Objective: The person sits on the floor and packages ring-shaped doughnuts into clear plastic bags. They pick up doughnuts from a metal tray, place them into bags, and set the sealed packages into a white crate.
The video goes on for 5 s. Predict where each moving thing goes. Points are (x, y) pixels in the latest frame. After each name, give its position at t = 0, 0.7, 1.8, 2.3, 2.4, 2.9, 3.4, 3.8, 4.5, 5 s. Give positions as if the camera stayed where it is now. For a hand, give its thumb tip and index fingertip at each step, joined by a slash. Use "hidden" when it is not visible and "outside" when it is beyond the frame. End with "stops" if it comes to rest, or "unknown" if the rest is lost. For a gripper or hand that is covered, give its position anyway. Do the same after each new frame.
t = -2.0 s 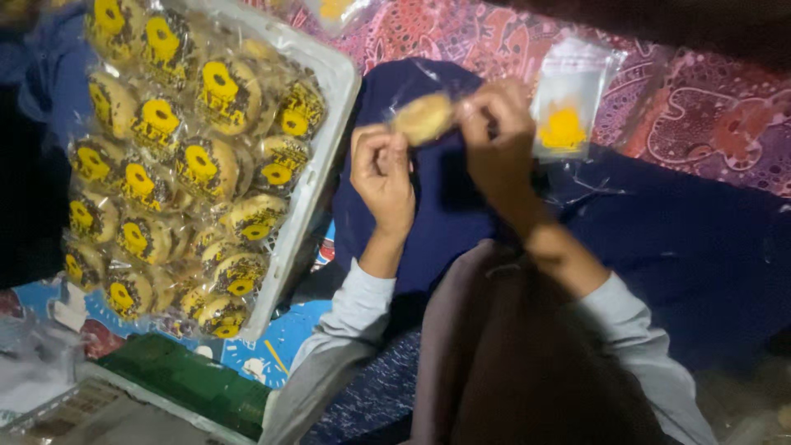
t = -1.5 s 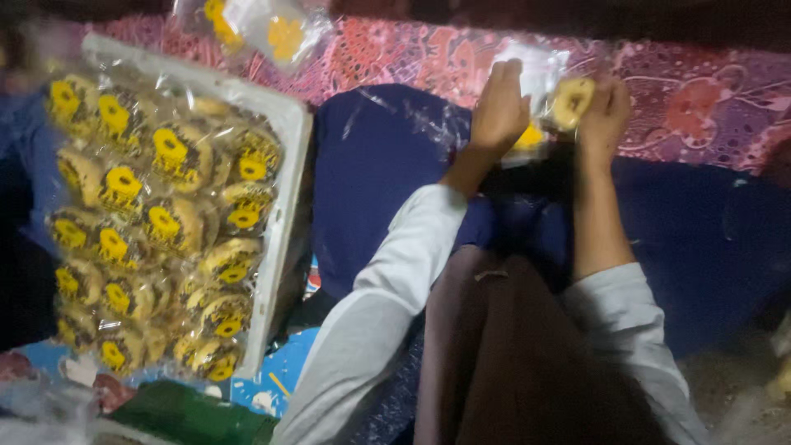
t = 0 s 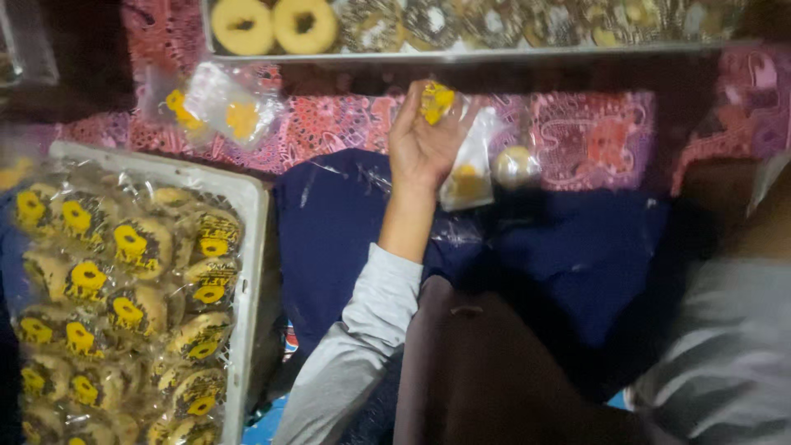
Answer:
clear bag with yellow logo: (436, 104) (423, 123) (342, 254) (364, 260) (344, 228) (494, 171) (490, 172) (488, 174) stops
chocolate sprinkle doughnut: hidden (432, 124) (353, 253) (370, 261) (348, 225) (495, 170) (490, 174) stops
clear bag with yellow logo: hidden hidden hidden (430, 202) (430, 202) (430, 202) (454, 143) (476, 175) (446, 112) (423, 129)
left hand: (415, 98)/(424, 88) (422, 166)/(412, 126) (322, 260)/(325, 245) (318, 248)/(331, 243) (318, 252)/(324, 254) (460, 171)/(451, 167) (467, 157)/(472, 144) (459, 133)/(456, 117) (395, 97)/(424, 96) (373, 115)/(410, 91)

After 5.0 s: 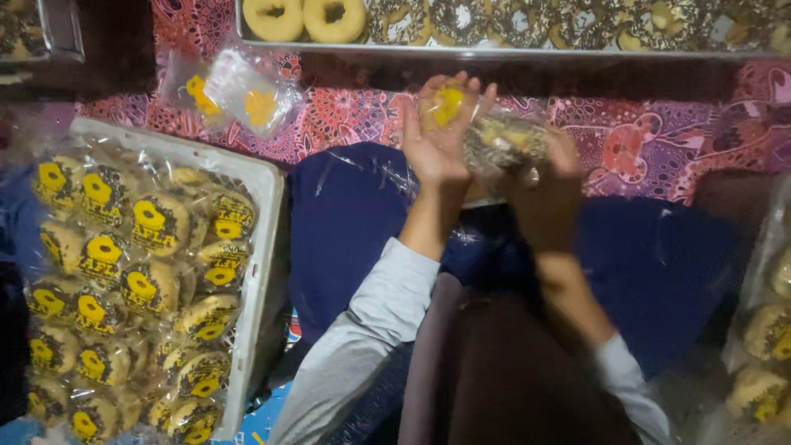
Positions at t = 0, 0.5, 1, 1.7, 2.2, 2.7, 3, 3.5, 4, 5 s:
doughnut in clear bag: (534, 172) (534, 172) (534, 172) (534, 172) (534, 172) (534, 172) (557, 157) (555, 162) (640, 224) hidden
clear bag with yellow logo: (506, 176) (506, 176) (506, 176) (506, 176) (506, 176) (518, 167) (527, 162) (541, 152) (630, 235) hidden
chocolate sprinkle doughnut: (506, 176) (506, 176) (506, 176) (506, 176) (506, 176) (519, 168) (527, 162) (541, 152) (630, 235) hidden
clear bag with yellow logo: (455, 111) (396, 192) (304, 333) (309, 299) (318, 257) (516, 200) (552, 182) (536, 179) (759, 342) hidden
chocolate sprinkle doughnut: (504, 142) (432, 149) (361, 275) (354, 254) (328, 228) (516, 183) (544, 172) (514, 164) (619, 255) hidden
left hand: (398, 100)/(437, 79) (475, 234)/(437, 176) (341, 249)/(348, 237) (334, 264)/(319, 244) (313, 257)/(320, 260) (495, 160)/(487, 156) (537, 154)/(529, 148) (509, 156)/(525, 146) (609, 219)/(633, 200) (481, 138)/(482, 123)
right hand: (532, 170)/(545, 138) (453, 182)/(461, 138) (369, 272)/(374, 267) (378, 258)/(369, 231) (376, 227)/(378, 229) (525, 186)/(523, 180) (568, 155)/(570, 149) (587, 141)/(580, 140) (605, 274)/(671, 220) outside

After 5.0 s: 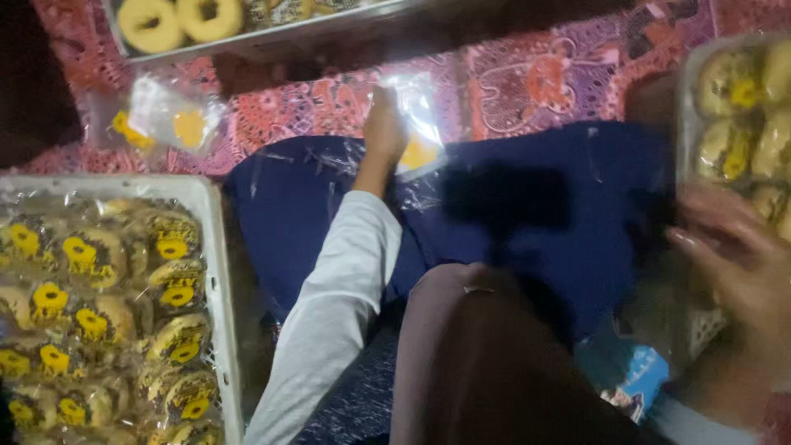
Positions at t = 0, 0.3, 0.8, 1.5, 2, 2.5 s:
clear bag with yellow logo: (415, 126) (405, 124) (374, 104) (230, 119) (235, 111) (244, 106)
chocolate sprinkle doughnut: hidden hidden hidden hidden (222, 63) (241, 112)
left hand: (394, 112)/(391, 99) (395, 123)/(394, 114) (341, 82)/(327, 62) (204, 119)/(201, 107) (197, 134)/(215, 106) (239, 139)/(244, 110)
right hand: (697, 207)/(738, 181) (431, 109)/(438, 87) (374, 97)/(372, 61) (222, 54)/(236, 41) (221, 93)/(225, 21) (275, 135)/(263, 93)

